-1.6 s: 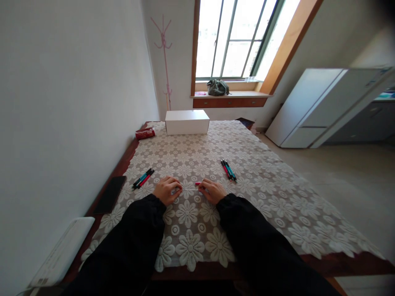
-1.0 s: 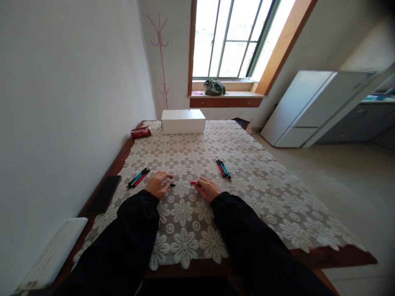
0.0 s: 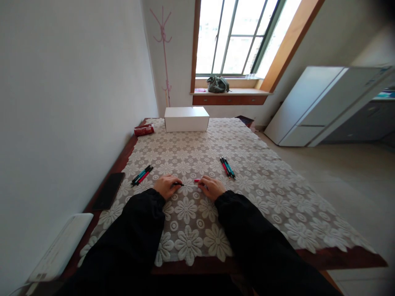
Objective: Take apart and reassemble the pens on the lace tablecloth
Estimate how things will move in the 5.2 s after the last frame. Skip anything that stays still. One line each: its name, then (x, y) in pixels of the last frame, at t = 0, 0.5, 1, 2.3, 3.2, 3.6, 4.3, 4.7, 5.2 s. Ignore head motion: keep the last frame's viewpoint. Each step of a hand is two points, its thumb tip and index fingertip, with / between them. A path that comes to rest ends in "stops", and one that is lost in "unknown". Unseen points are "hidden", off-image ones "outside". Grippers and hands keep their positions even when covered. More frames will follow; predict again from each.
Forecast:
red and black pen: (197, 181) (197, 182) (199, 181) (194, 186) (192, 189) (191, 188) (191, 187) stops
right hand: (199, 186)/(198, 188) (196, 190)/(194, 190) (202, 182)/(201, 179) (199, 186)/(198, 186) (196, 187)/(194, 190) (195, 191)/(194, 190) (195, 188)/(194, 189) stops

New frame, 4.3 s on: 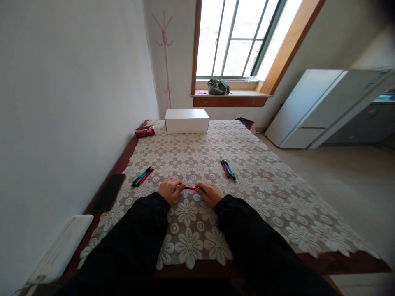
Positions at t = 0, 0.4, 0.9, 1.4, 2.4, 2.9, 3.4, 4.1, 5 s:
red and black pen: (192, 188) (192, 187) (193, 186) (193, 185) (193, 187) (192, 185) (192, 182) (191, 183) (220, 169)
left hand: (185, 185)/(184, 187) (186, 190)/(185, 184) (185, 187)/(184, 183) (184, 187)/(183, 184) (184, 186)/(183, 187) (180, 181)/(179, 187) (178, 179)/(177, 186) (179, 180)/(178, 183) (151, 177)/(149, 174)
right hand: (196, 190)/(195, 190) (197, 188)/(195, 189) (197, 188)/(195, 188) (197, 188)/(196, 188) (197, 188)/(196, 188) (197, 188)/(196, 186) (201, 184)/(200, 183) (202, 184)/(201, 185) (224, 176)/(227, 179)

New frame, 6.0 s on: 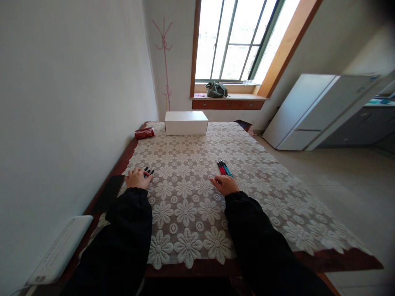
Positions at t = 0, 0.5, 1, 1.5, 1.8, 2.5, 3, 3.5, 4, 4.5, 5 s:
red and black pen: (147, 175) (184, 183) (188, 186) (191, 184) (192, 188) (191, 187) (189, 188) (190, 185) (187, 189) stops
left hand: (152, 176)/(148, 177) (182, 180)/(178, 175) (185, 185)/(178, 181) (185, 188)/(181, 184) (182, 191)/(182, 188) (182, 189)/(183, 189) (182, 189)/(181, 195) (181, 186)/(182, 190) (186, 192)/(187, 193) stops
right hand: (211, 179)/(216, 186) (195, 193)/(195, 190) (194, 195)/(195, 196) (197, 189)/(197, 189) (197, 190)/(196, 190) (197, 188)/(200, 192) (197, 190)/(198, 192) (200, 187)/(197, 186) (197, 190)/(196, 190) stops

